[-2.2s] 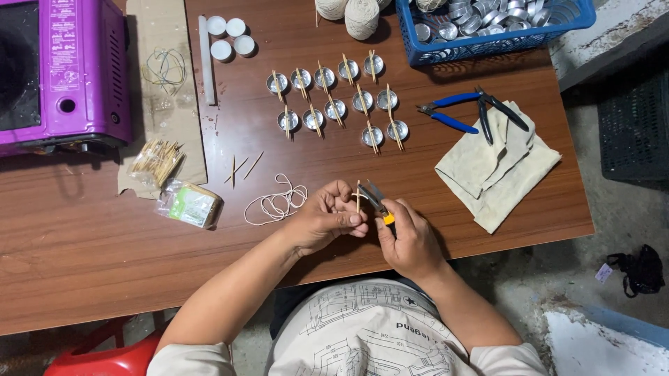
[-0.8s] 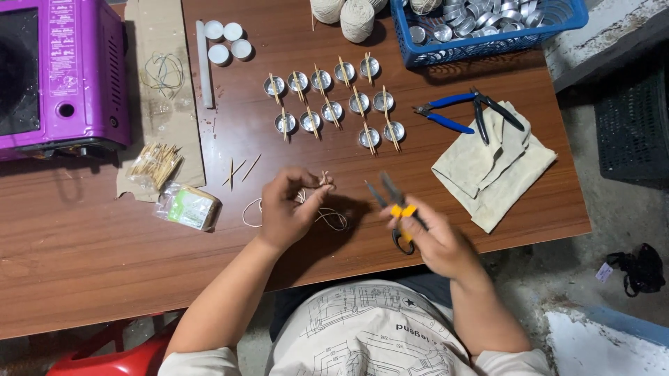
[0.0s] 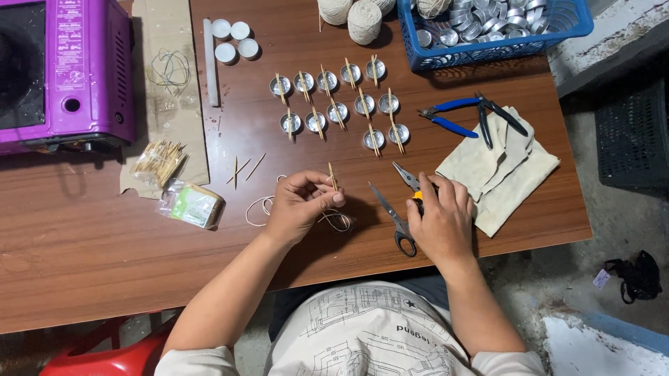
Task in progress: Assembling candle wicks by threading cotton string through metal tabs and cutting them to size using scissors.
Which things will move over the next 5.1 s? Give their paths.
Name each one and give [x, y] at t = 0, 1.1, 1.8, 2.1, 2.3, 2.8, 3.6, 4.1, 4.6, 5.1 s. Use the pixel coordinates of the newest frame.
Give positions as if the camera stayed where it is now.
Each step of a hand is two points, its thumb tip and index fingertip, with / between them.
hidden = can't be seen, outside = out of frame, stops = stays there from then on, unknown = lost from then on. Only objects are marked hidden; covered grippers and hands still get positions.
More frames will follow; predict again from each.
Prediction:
toothpick pair for holding a wick: [333, 180] [360, 214] [353, 205] [358, 199] [355, 195] [357, 198] [368, 200] [359, 185] stops
left hand: [343, 198]/[335, 182] [361, 228]/[357, 221] [362, 213]/[354, 208] [362, 207]/[358, 203] [361, 202]/[359, 198] [355, 202]/[359, 197] [364, 206]/[366, 201] [359, 195]/[360, 191] stops
right hand: [411, 203]/[421, 177] [362, 219]/[362, 218] [359, 211]/[354, 216] [359, 210]/[356, 218] [365, 205]/[365, 197] [384, 197]/[381, 191] [377, 195]/[374, 195] outside [458, 2]/outside outside

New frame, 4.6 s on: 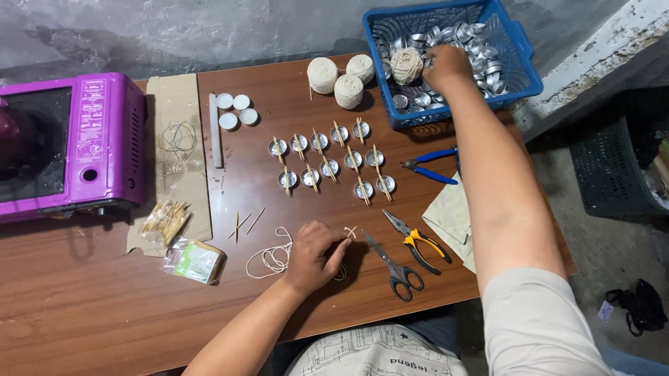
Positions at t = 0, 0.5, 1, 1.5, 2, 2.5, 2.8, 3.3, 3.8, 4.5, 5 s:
toothpick pair for holding a wick: [349, 233] [350, 235] [349, 234] [347, 233] [327, 222] [329, 224] [344, 212] [340, 206] [337, 204] [342, 201] [343, 201]
aluminium tealight cup: hidden [460, 43] [463, 46] [367, 162] [341, 198] stops
left hand: [348, 242]/[347, 239] [350, 244]/[348, 240] [348, 243]/[347, 239] [346, 241]/[346, 237] [329, 230]/[328, 228] [332, 232]/[332, 227] [332, 231]/[330, 229] [334, 234]/[332, 235] [331, 232]/[330, 233] [332, 232]/[330, 233] [326, 235]/[324, 224]
right hand: [425, 73]/[427, 54] [448, 43]/[456, 32] [454, 50]/[464, 31] [360, 175]/[363, 140] [343, 211]/[330, 186] [333, 242]/[332, 242] [347, 226]/[347, 234] [346, 220]/[345, 232] [343, 222]/[352, 230] [344, 212]/[349, 226] [356, 254]/[354, 252]

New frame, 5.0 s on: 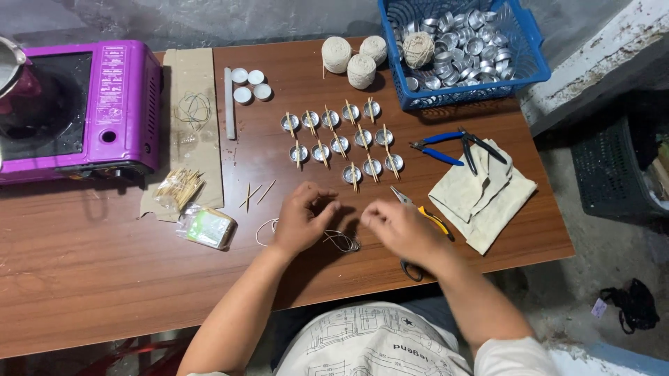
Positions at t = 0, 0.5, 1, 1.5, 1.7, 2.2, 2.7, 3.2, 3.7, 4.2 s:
length of white cotton string: [271, 230] [271, 230] [311, 224] [289, 223] [287, 223] [286, 223] [285, 224] [284, 223] [295, 223] [295, 222]
small coil of thin grey wire: [343, 242] [344, 239] [342, 224] [349, 226] [348, 222] [338, 224] [331, 220] [332, 229] [333, 240] [333, 240]
left hand: [338, 205]/[336, 195] [333, 237]/[334, 229] [336, 240]/[341, 212] [351, 228]/[353, 224] [344, 223]/[347, 204] [336, 211]/[342, 204] [329, 212]/[329, 207] [345, 234]/[346, 226] [249, 192]/[236, 195] [244, 202]/[236, 203]
right hand: [367, 223]/[364, 223] [353, 235]/[349, 228] [364, 222]/[355, 216] [363, 225]/[358, 218] [366, 225]/[359, 219] [363, 226]/[357, 223] [357, 232]/[353, 228] [365, 224]/[360, 221] [361, 226]/[356, 222] [361, 227]/[357, 223]

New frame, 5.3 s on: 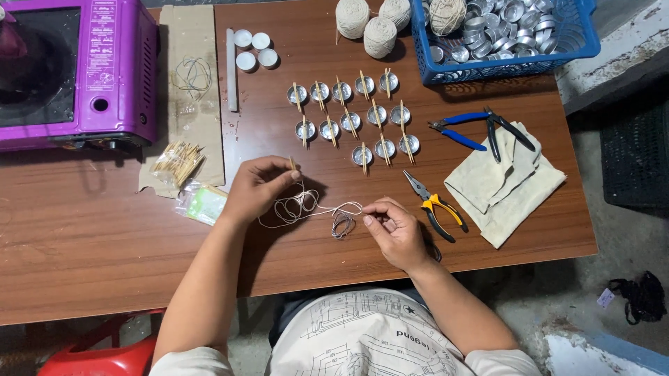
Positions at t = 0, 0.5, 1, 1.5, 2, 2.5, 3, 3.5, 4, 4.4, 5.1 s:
toothpick pair for holding a wick: [293, 169] [324, 186] [319, 181] [317, 177] [330, 187] [345, 205] [345, 202] stops
length of white cotton string: [300, 206] [322, 207] [320, 208] [316, 208] [333, 211] [346, 211] stops
left hand: [298, 176]/[298, 167] [325, 191]/[327, 183] [323, 186]/[323, 181] [320, 185]/[322, 180] [329, 196]/[335, 192] [342, 216]/[350, 213] [341, 213]/[347, 207] [341, 209]/[344, 202] [341, 205]/[344, 198] [343, 204]/[344, 199] [344, 208]/[345, 204]
right hand: [366, 215]/[362, 210] [360, 217]/[356, 213] [359, 219]/[354, 214] [340, 209]/[341, 207] [352, 195]/[348, 194] [350, 193]/[346, 192] [350, 194]/[347, 183] [349, 196]/[343, 184] [349, 202]/[347, 198] [339, 207]/[343, 183] [344, 196]/[341, 202]

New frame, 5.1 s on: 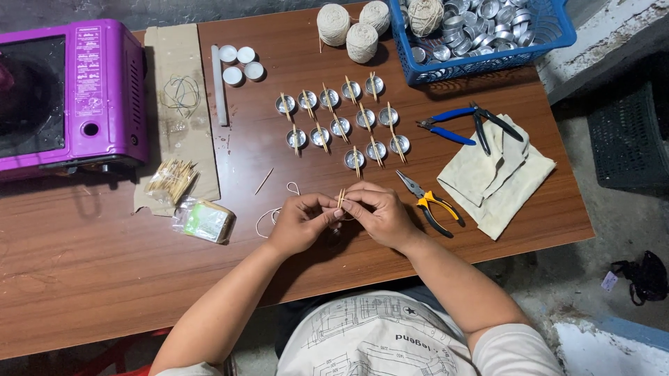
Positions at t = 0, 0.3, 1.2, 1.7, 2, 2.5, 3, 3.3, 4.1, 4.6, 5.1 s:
right hand: [340, 201]/[338, 207] [343, 198]/[341, 207] [343, 202]/[337, 196] [347, 200]/[338, 198] [341, 202]/[339, 205] [343, 197]/[343, 200] [340, 202]/[339, 206] [339, 202]/[337, 205] [341, 203]/[335, 201] [341, 204]/[334, 200] [427, 207]/[421, 191]

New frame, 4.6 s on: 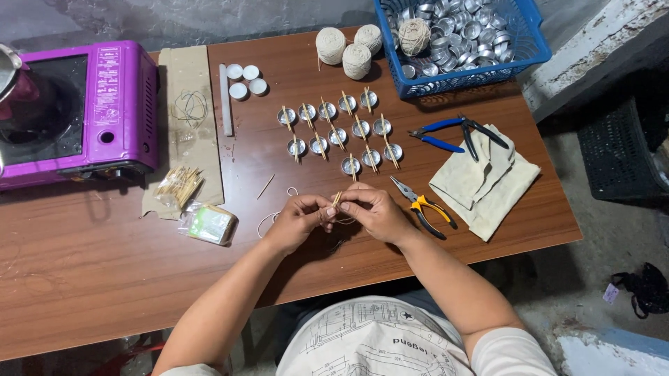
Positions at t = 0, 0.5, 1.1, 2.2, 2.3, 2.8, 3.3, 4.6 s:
black-handled scissors: hidden [409, 234] [407, 234] [371, 251] [371, 251] [368, 250] [371, 249] [402, 215]
toothpick pair for holding a wick: [336, 202] [331, 202] [334, 209] [331, 213] [333, 214] [333, 216] [332, 215] [334, 202]
length of white cotton string: [339, 219] [328, 215] [333, 215] [326, 216] [327, 215] [326, 215] [325, 216] [328, 209]
left hand: [335, 209]/[337, 209] [331, 210]/[331, 212] [334, 217]/[335, 222] [333, 222]/[333, 225] [334, 223]/[333, 226] [335, 224]/[335, 227] [335, 225]/[334, 227] [337, 209]/[336, 206]
right hand: [338, 205]/[332, 201] [417, 203]/[410, 188] [419, 254]/[409, 234] [390, 280]/[362, 264] [388, 280]/[362, 263] [379, 275]/[360, 258] [376, 273]/[362, 255] [378, 234]/[371, 223]

